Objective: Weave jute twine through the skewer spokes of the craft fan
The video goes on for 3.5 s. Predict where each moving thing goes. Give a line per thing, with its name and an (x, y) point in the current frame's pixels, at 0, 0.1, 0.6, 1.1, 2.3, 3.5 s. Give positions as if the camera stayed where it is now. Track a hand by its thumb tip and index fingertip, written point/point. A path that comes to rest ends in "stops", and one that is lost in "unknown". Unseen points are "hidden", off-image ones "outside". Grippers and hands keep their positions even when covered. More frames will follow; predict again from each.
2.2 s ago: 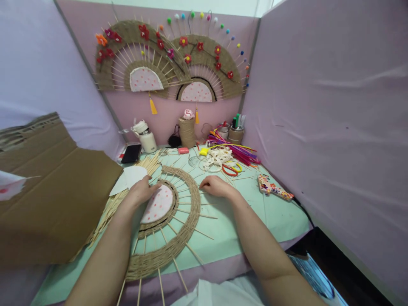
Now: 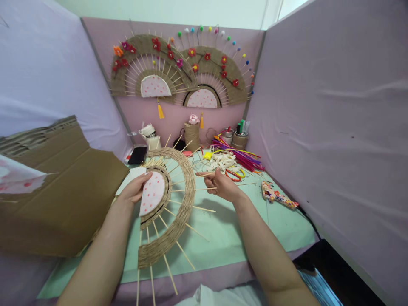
half-round skewer and jute craft fan: (166, 199) (166, 198) (167, 198) (168, 196) (163, 187) (164, 187)
left hand: (154, 176)/(156, 175) (154, 176)/(156, 175) (154, 175)/(154, 174) (153, 174)/(154, 174) (144, 173)/(144, 171) (145, 173)/(148, 169)
right hand: (214, 167)/(196, 178) (210, 169)/(195, 178) (207, 173)/(196, 178) (204, 177)/(203, 180) (206, 175)/(205, 177) (198, 184)/(192, 181)

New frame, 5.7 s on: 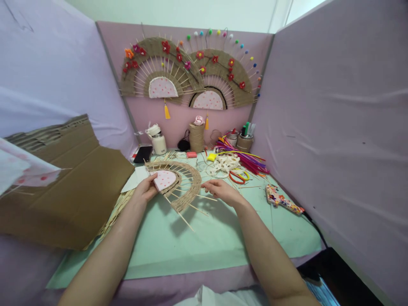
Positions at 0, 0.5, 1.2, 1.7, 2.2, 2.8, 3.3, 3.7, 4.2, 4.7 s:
half-round skewer and jute craft fan: (177, 180) (177, 173) (176, 172) (176, 169) (178, 170) (179, 173) stops
right hand: (203, 183)/(200, 188) (208, 177)/(201, 183) (209, 184)/(204, 184) (209, 192)/(205, 194) (207, 193)/(205, 196) (202, 195)/(202, 199) (202, 196)/(200, 197) (205, 198)/(199, 194) (201, 196)/(201, 198) (203, 196)/(203, 197)

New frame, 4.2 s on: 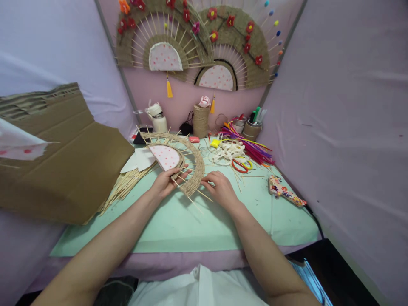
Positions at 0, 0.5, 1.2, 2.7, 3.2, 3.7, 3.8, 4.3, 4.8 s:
half-round skewer and jute craft fan: (180, 157) (181, 158) (183, 164) (184, 166) (183, 166) (184, 166) (184, 166) (183, 173) (183, 174)
left hand: (181, 170)/(184, 164) (181, 170)/(184, 164) (189, 178)/(193, 174) (196, 188)/(200, 177) (197, 189)/(199, 178) (197, 189)/(200, 179) (197, 189)/(201, 179) (189, 205)/(188, 216) (202, 198)/(202, 197)
right hand: (202, 182)/(201, 184) (204, 182)/(203, 183) (206, 182)/(205, 183) (220, 181)/(218, 185) (218, 179)/(209, 183) (213, 185)/(209, 180) (214, 184)/(211, 180) (211, 194)/(207, 190) (209, 198)/(205, 193)

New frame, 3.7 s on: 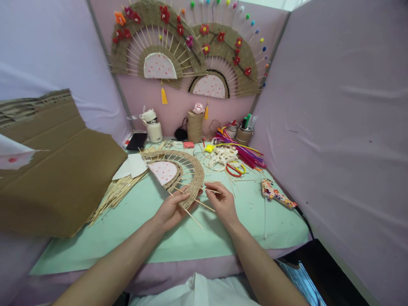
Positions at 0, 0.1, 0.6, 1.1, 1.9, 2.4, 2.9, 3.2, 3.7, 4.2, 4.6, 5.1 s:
floral-patterned hot glue gun: (276, 194) (276, 194) (276, 194) (276, 194) (273, 189) (270, 193) (223, 198) (216, 197) (210, 198) stops
left hand: (192, 195)/(195, 184) (192, 195)/(195, 184) (184, 211)/(183, 223) (197, 204)/(197, 203) (195, 203)/(196, 207) (194, 204)/(195, 207) (192, 204)/(194, 207) stops
right hand: (208, 190)/(204, 185) (209, 189)/(206, 185) (206, 200)/(202, 196) (204, 204)/(200, 198) (271, 187)/(269, 182) (272, 199)/(269, 190) (221, 210)/(231, 219) (215, 207)/(229, 214) (212, 207)/(226, 215) stops

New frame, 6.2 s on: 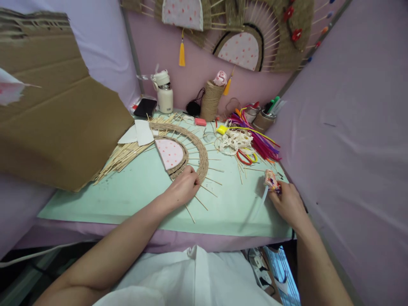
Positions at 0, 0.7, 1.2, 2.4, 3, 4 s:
left hand: (197, 184)/(198, 188) (197, 184)/(198, 189) (197, 184)/(198, 188) (197, 187)/(198, 185) (197, 186)/(198, 184) (180, 172)/(179, 163)
right hand: (270, 188)/(271, 183) (211, 188)/(206, 186) (206, 189)/(200, 186) (214, 184)/(210, 182) (205, 190)/(199, 187) (208, 189)/(202, 189)

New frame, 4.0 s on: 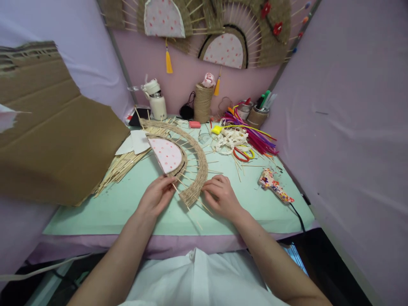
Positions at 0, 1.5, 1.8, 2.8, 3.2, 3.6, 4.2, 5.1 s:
left hand: (176, 176)/(175, 168) (190, 190)/(184, 170) (191, 191)/(185, 170) (188, 190)/(182, 171) (189, 191)/(184, 171) (188, 190)/(184, 171) (188, 190)/(183, 172) (191, 191)/(185, 172)
right hand: (205, 190)/(199, 191) (207, 182)/(206, 186) (206, 186)/(204, 186) (202, 189)/(205, 192) (206, 186)/(208, 189) (206, 186)/(207, 189) (231, 194)/(230, 200) (204, 189)/(205, 193)

